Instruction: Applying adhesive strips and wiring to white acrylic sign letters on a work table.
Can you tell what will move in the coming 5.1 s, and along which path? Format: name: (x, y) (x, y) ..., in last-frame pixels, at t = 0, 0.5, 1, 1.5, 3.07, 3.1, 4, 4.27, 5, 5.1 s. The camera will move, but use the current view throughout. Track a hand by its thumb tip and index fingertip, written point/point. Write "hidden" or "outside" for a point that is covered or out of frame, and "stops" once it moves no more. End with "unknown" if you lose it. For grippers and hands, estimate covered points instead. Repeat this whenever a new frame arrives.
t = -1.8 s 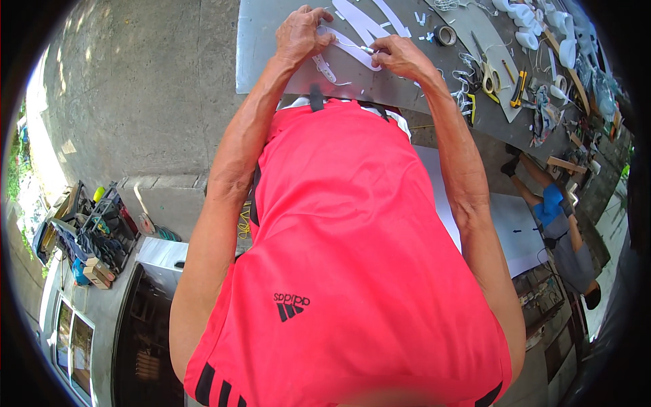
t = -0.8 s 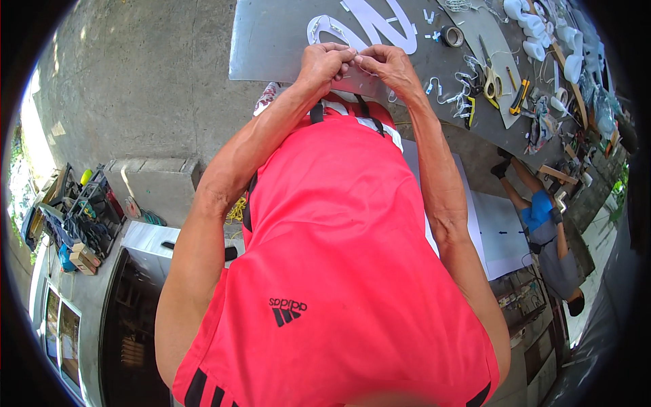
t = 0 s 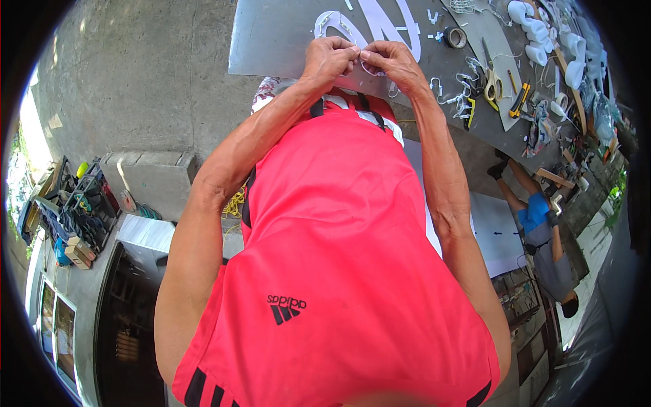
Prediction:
left hand: (358, 50)/(356, 52) (360, 50)/(359, 53) (361, 48)/(361, 51) (361, 48)/(361, 50) (350, 38)/(356, 27) stops
right hand: (362, 54)/(362, 61) (365, 53)/(364, 61) (371, 50)/(374, 53) (417, 43)/(421, 42) (376, 50)/(372, 57) (375, 50)/(372, 57) (372, 48)/(367, 53) stops

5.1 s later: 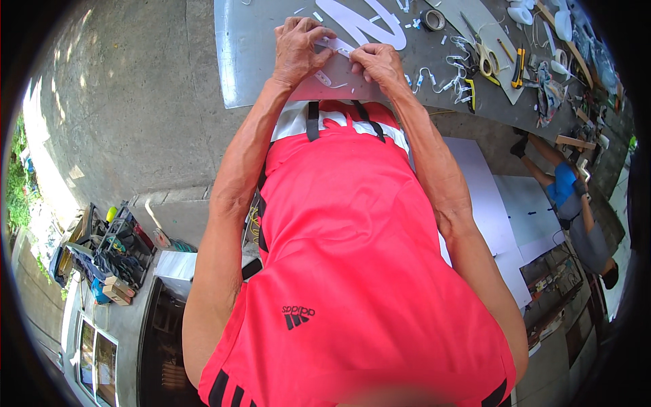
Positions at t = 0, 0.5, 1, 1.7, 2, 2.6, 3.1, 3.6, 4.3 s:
white wired LED module string: (347, 51) (347, 51) (346, 50) (369, 58) (372, 63) (363, 71) (366, 74) (372, 72) (382, 66)
left hand: (332, 50)/(334, 37) (333, 50)/(334, 37) (338, 52)/(336, 36) (341, 47)/(337, 33) (352, 56)/(348, 47) (358, 65)/(360, 68) (357, 64)/(358, 66) (362, 61)/(363, 65) (359, 65)/(354, 54)
right hand: (353, 55)/(350, 61) (354, 53)/(351, 61) (350, 52)/(352, 59) (375, 66)/(370, 60) (377, 71)/(374, 61) (365, 75)/(366, 71) (372, 60)/(371, 61) (376, 80)/(384, 72) (386, 65)/(383, 68)

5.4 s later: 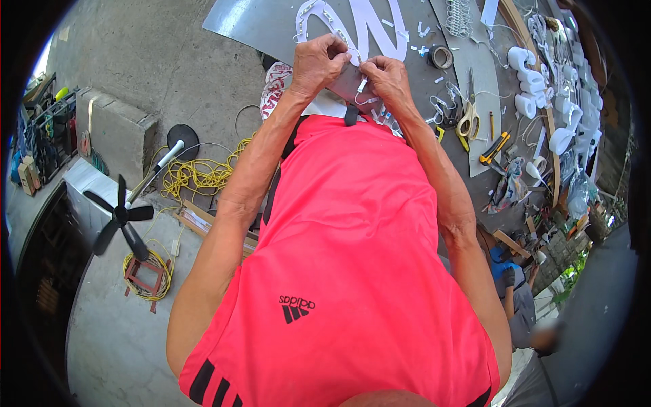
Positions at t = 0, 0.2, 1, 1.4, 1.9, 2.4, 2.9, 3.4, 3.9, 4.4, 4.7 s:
white wired LED module string: (360, 68) (361, 66) (355, 61) (359, 53) (354, 53) (353, 53) (354, 55) (353, 54) (352, 53) (357, 60) (356, 65)
right hand: (364, 66)/(361, 72) (364, 65)/(362, 71) (361, 59)/(360, 65) (364, 54)/(362, 60) (360, 54)/(357, 60) (358, 53)/(356, 62) (360, 56)/(357, 64) (359, 54)/(357, 63) (357, 55)/(355, 63) (359, 57)/(361, 69) (347, 81)/(365, 72)

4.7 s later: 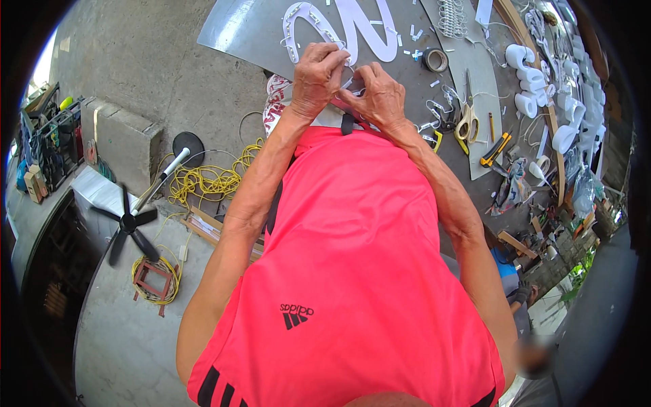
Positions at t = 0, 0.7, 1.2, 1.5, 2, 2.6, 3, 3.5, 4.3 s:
white acrylic letter W: (348, 18) (348, 18) (325, 17) (331, 20) (344, 37) (337, 32) (319, 33) stops
white wired LED module string: (350, 73) (362, 63) (323, 71) (317, 73) (313, 73) (319, 39) (313, 56) (313, 62) (324, 72)
left hand: (341, 60)/(341, 51) (341, 68)/(350, 56) (301, 68)/(314, 58) (300, 67)/(293, 57) (306, 52)/(289, 36) (303, 34)/(295, 18) (314, 55)/(317, 56) (313, 64)/(315, 59) (314, 64)/(314, 54)
right hand: (342, 90)/(359, 80) (378, 70)/(376, 58) (338, 78)/(339, 70) (335, 79)/(338, 74) (322, 81)/(320, 73) (330, 45)/(328, 38) (327, 66)/(324, 60) (313, 56)/(321, 57) (361, 43)/(361, 44)

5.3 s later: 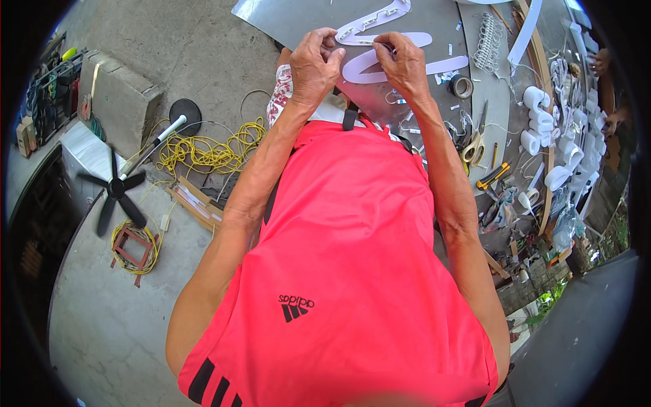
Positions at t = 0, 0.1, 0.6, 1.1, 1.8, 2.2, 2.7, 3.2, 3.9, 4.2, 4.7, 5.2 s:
white wired LED module string: (366, 43) (367, 40) (367, 40) (366, 42) (365, 41) (366, 41) (363, 39) (386, 45) (379, 39) (383, 45) (377, 48) (380, 50)
left hand: (345, 49)/(338, 38) (343, 45)/(340, 35) (347, 46)/(346, 33) (358, 47)/(353, 37) (358, 48)/(353, 38) (361, 44)/(355, 38) (358, 41)/(350, 35) (346, 36)/(349, 23) (372, 38)/(372, 39) (382, 37)/(379, 40) (379, 41)/(377, 46) (376, 40)/(375, 45)
right hand: (376, 46)/(379, 43) (379, 42)/(382, 40) (381, 41)/(382, 41) (375, 42)/(378, 43) (375, 40)/(380, 40) (373, 42)/(378, 42) (375, 40)/(379, 38) (395, 69)/(398, 58) (386, 47)/(387, 45) (387, 49)/(388, 48) (379, 48)/(383, 50) (427, 45)/(425, 41)

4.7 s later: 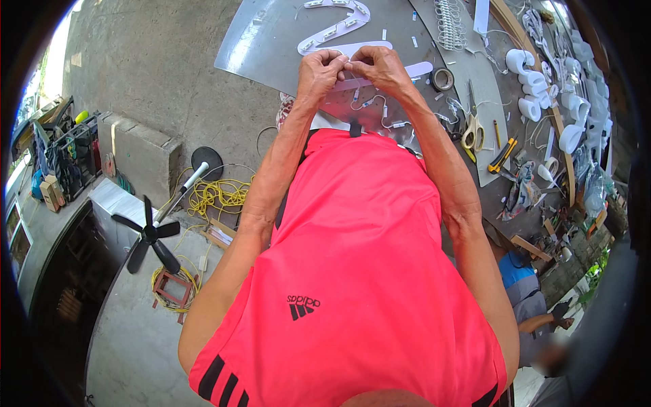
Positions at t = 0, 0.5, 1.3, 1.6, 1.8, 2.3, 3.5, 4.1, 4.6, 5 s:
white wired LED module string: (348, 63) (351, 64) (357, 56) (357, 50) (356, 49) (352, 46) (352, 47) (368, 61) stops
left hand: (346, 56)/(348, 61) (345, 56)/(346, 61) (347, 54)/(346, 58) (346, 57)/(345, 60) (330, 56)/(324, 43) (333, 55)/(333, 42) (336, 57)/(335, 42) (363, 71)/(360, 60) (374, 70)/(374, 68) (371, 69)/(366, 69)
right hand: (349, 63)/(356, 63) (392, 45)/(390, 42) (363, 61)/(365, 62) (366, 53)/(368, 56) (366, 51)/(369, 53) (360, 47)/(363, 45) (360, 46)/(365, 47) (380, 60)/(378, 63) (374, 60)/(373, 63) (370, 59)/(373, 65)

